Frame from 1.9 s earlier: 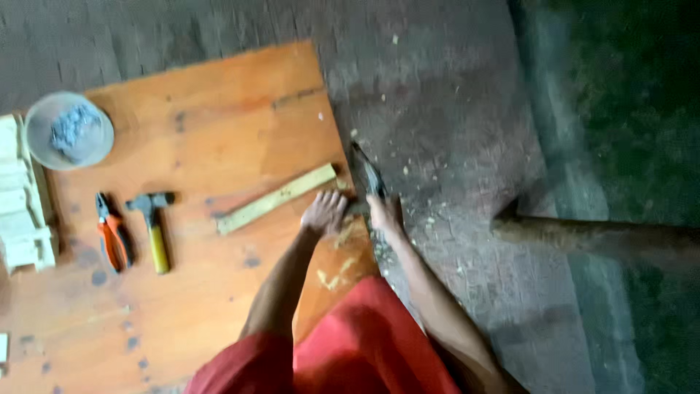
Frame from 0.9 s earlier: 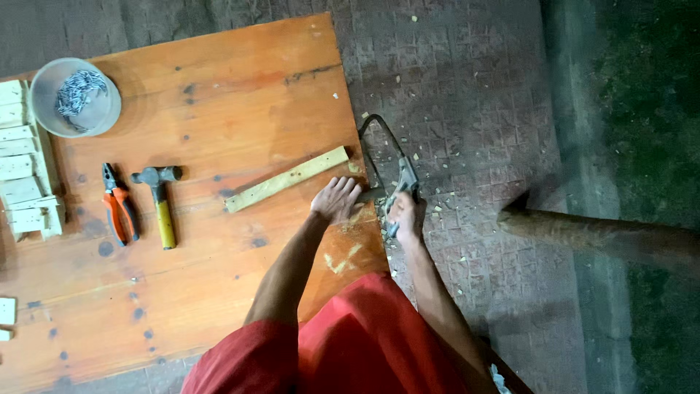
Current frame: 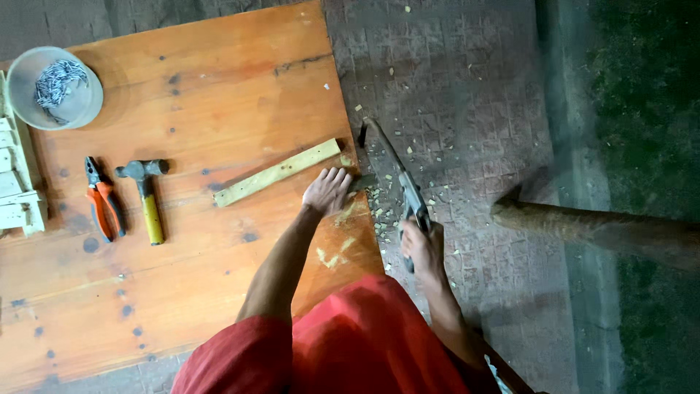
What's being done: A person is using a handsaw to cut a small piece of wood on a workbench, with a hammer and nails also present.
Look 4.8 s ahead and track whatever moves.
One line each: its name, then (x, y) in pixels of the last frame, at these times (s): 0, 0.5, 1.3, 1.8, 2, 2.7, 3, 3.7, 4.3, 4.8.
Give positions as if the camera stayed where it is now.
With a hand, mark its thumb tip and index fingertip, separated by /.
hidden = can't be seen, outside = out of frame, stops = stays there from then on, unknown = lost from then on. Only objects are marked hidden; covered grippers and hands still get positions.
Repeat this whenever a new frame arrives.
grey metal hacksaw: (402, 182) (397, 185) (390, 170) (398, 185) (380, 162) (402, 199) (390, 175) (397, 199) (376, 159) (394, 197)
right hand: (400, 222)/(409, 241) (393, 228)/(400, 246) (383, 201)/(388, 215) (391, 215)/(399, 231) (372, 177)/(378, 193) (394, 238)/(403, 261) (382, 203)/(386, 225) (389, 237)/(397, 257) (368, 175)/(373, 191) (386, 235)/(392, 255)

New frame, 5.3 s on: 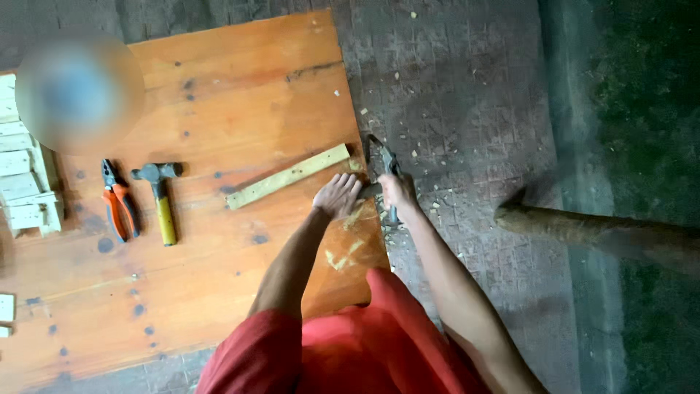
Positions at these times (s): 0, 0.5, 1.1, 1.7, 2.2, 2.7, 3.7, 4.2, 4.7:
grey metal hacksaw: (389, 166) (405, 180) (402, 183) (399, 179) (406, 196) (390, 162) (394, 167) (392, 169) (408, 202)
right hand: (380, 180)/(385, 192) (394, 209)/(400, 225) (390, 208)/(401, 223) (392, 202)/(395, 226) (395, 227)/(404, 245) (381, 179)/(386, 195) (385, 188)/(391, 204) (385, 198)/(389, 216) (404, 231)/(411, 262)

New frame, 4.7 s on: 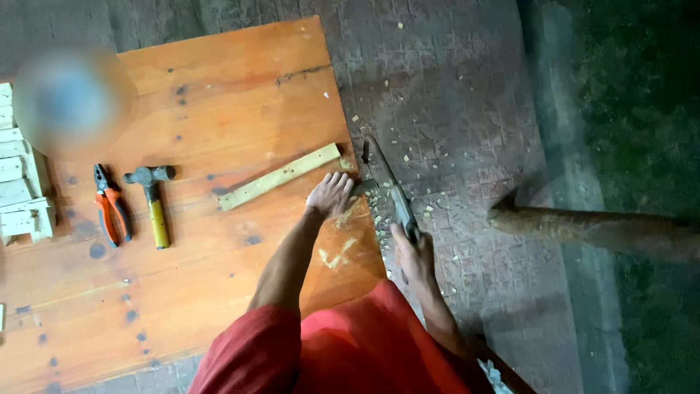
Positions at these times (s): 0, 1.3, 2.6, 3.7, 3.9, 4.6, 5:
grey metal hacksaw: (397, 195) (384, 164) (402, 187) (391, 185) (399, 200) (382, 169) (393, 172)
right hand: (393, 224)/(402, 253) (378, 187)/(378, 207) (396, 216)/(405, 236) (384, 216)/(388, 231) (390, 238)/(399, 258) (374, 193)/(379, 207) (383, 192)/(390, 207)

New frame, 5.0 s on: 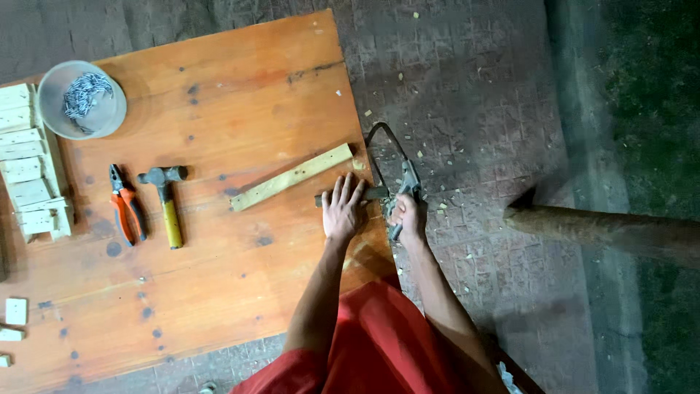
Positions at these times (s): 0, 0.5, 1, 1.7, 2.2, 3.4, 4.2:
grey metal hacksaw: (406, 174) (407, 180) (398, 178) (415, 201) (407, 174) (415, 184) (397, 175)
right hand: (395, 194)/(402, 210) (399, 212)/(403, 231) (392, 206)/(396, 219) (403, 237)/(412, 256) (396, 195)/(404, 211) (405, 212)/(416, 230) (390, 192)/(394, 212)

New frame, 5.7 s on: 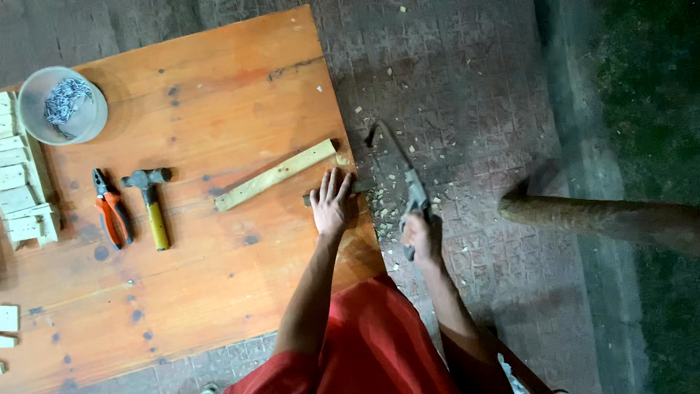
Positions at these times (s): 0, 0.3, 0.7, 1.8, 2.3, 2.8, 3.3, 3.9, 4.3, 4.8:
grey metal hacksaw: (411, 183) (398, 200) (405, 201) (379, 161) (390, 179) (387, 170) (388, 175) (398, 192) (398, 199) (412, 195)
right hand: (405, 214)/(414, 232) (393, 240)/(399, 259) (399, 238)/(407, 256) (375, 185)/(379, 201) (384, 212)/(389, 227) (379, 193)/(381, 209) (380, 201)/(386, 216) (389, 223)/(395, 240) (392, 220)/(396, 232) (406, 220)/(416, 237)

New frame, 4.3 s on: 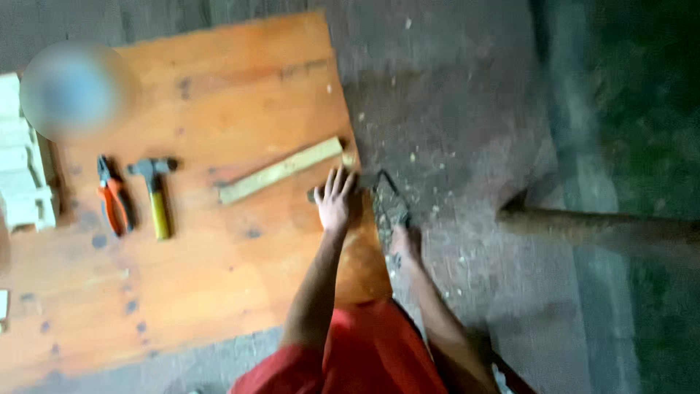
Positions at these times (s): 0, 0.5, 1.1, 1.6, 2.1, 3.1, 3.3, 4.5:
grey metal hacksaw: (398, 205) (413, 199) (399, 188) (396, 192) (398, 199) (373, 149) (386, 168) (393, 187)
left hand: (359, 190)/(354, 174) (358, 194)/(351, 177) (343, 202)/(343, 182) (345, 201)/(339, 185) (343, 202)/(336, 187) (346, 196)/(339, 180) (345, 201)/(337, 185) (345, 202)/(335, 187)
right hand: (392, 225)/(395, 237) (406, 223)/(416, 241) (391, 223)/(403, 240) (389, 236)/(401, 254) (391, 243)/(402, 261) (366, 170)/(373, 181) (379, 196)/(386, 222) (387, 226)/(398, 250)

